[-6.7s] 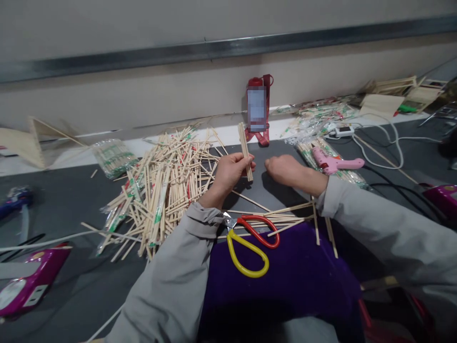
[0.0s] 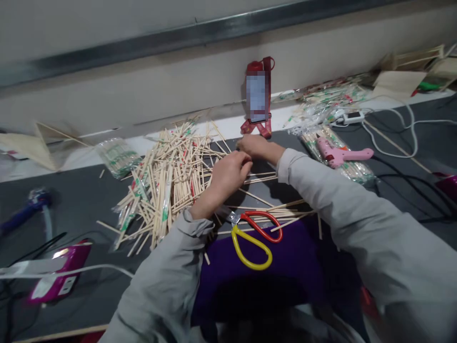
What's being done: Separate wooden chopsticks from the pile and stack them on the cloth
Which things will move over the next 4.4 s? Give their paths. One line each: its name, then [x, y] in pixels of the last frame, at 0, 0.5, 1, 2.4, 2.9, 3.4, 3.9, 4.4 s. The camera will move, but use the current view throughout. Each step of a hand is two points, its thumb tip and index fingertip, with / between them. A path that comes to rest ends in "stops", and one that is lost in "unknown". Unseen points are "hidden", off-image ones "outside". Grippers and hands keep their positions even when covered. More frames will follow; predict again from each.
single wooden chopstick: hidden hidden hidden hidden hidden [233, 148] [246, 166] [266, 170]
left hand: [251, 166]/[251, 166] [259, 181]/[260, 176] stops
right hand: [243, 150]/[242, 150] [268, 146]/[264, 147] [286, 140]/[286, 141] [215, 159]/[215, 158] [209, 160]/[213, 157] [249, 150]/[251, 154] [261, 169]/[269, 177] [274, 158]/[270, 160]

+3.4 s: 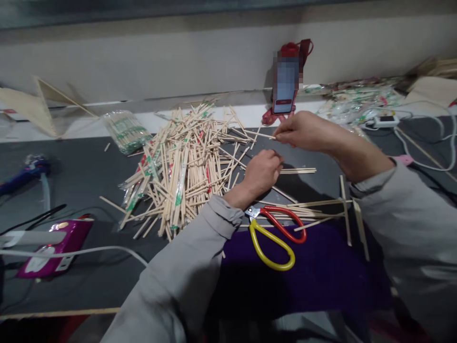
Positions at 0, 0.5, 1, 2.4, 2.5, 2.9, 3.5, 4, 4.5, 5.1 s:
small bundle of wooden chopsticks: [293, 171] [293, 171] [293, 171] [293, 171] [293, 171] [293, 171] [293, 171] [309, 169] [308, 176] [310, 172]
single wooden chopstick: [260, 134] [276, 155] [298, 162] [299, 179] [298, 178] [303, 180] [295, 160] hidden hidden hidden
left hand: [281, 166]/[283, 163] [285, 145]/[285, 148] [300, 172]/[291, 180] [313, 178]/[310, 187] [311, 178]/[309, 187] [317, 183]/[310, 193] [295, 164]/[285, 167] [288, 170]/[284, 169] stops
right hand: [279, 138]/[277, 143] [292, 160]/[299, 171] [311, 149]/[303, 151] [323, 161]/[315, 162] [321, 161]/[314, 163] [327, 165]/[318, 166] [344, 178]/[344, 184] [326, 169]/[318, 169] [314, 176]/[308, 172] [317, 171]/[311, 168]

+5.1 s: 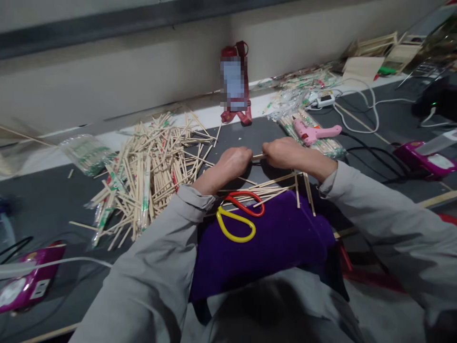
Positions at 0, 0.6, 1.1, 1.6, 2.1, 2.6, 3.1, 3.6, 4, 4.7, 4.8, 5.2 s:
small bundle of wooden chopsticks: [258, 157] [241, 143] [236, 139] [237, 143] [239, 146] [238, 147] [239, 143] [237, 141] [244, 138] [276, 128] [277, 127] [277, 133]
single wooden chopstick: hidden hidden hidden hidden hidden hidden [277, 131] [260, 196] hidden hidden hidden hidden
left hand: [246, 159]/[247, 162] [253, 150]/[247, 159] [250, 148]/[250, 153] [247, 151]/[250, 156] [248, 156]/[249, 161] [249, 158]/[248, 164] [248, 152]/[251, 153] [247, 151]/[249, 155] [243, 155]/[246, 159] [229, 182]/[224, 189] [232, 183]/[230, 188] [233, 186]/[235, 187]
right hand: [270, 155]/[267, 154] [244, 141]/[244, 144] [244, 142]/[243, 146] [243, 144]/[243, 145] [245, 142]/[252, 144] [250, 126]/[255, 128] [284, 120]/[285, 120] [261, 191]/[265, 190] [259, 128]/[257, 133] [294, 128]/[289, 136] [289, 124]/[285, 130] [286, 131]/[283, 138]

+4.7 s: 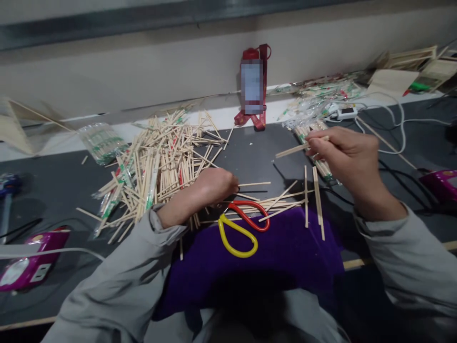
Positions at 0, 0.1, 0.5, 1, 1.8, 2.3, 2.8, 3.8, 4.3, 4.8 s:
small bundle of wooden chopsticks: [301, 148] [299, 144] [297, 151] [296, 151] [267, 150] [256, 152] [257, 152] [260, 153] [268, 147] [286, 157]
single wooden chopstick: hidden hidden hidden hidden hidden hidden hidden hidden [249, 143] [296, 259]
left hand: [236, 189]/[230, 196] [239, 191]/[236, 196] [240, 194]/[241, 195] [238, 194]/[237, 196] [261, 157]/[262, 157] [261, 158]/[263, 160] [262, 156]/[263, 161] [264, 156]/[263, 163] [259, 151]/[260, 155] [283, 267]/[294, 258]
right hand: [315, 143]/[308, 151] [309, 137]/[303, 143] [304, 144]/[300, 151] [306, 144]/[300, 147] [263, 136]/[263, 144] [253, 139]/[258, 150] [252, 144]/[253, 151] [259, 145]/[260, 154] [273, 130]/[274, 141] [287, 143]/[291, 154]

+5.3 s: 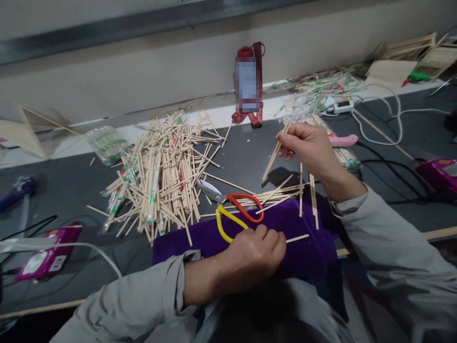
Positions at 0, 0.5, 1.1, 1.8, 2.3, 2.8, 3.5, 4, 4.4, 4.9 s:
small bundle of wooden chopsticks: [276, 151] [247, 165] [210, 150] [189, 137] [157, 125] [161, 137] [274, 169] [268, 178] stops
scissors with red and yellow handles: [229, 207] [229, 207] [229, 209] [248, 182] [248, 182] [244, 129] [376, 190] [392, 207] [410, 238] [358, 203]
single wooden chopstick: [280, 242] [289, 311] stops
left hand: [273, 251]/[280, 243] [248, 171]/[249, 178] [215, 147]/[219, 148] [201, 143]/[208, 145] [166, 126]/[183, 126] [182, 144]/[201, 144] [276, 173]/[271, 178] [268, 181]/[266, 185] stops
right hand: [278, 136]/[282, 145] [253, 158]/[250, 161] [237, 219]/[230, 201] [262, 181]/[249, 172] [256, 187]/[243, 178] [245, 153]/[240, 136] [375, 203]/[385, 173] [390, 217]/[403, 192] [407, 251]/[414, 219] [362, 216]/[365, 191]

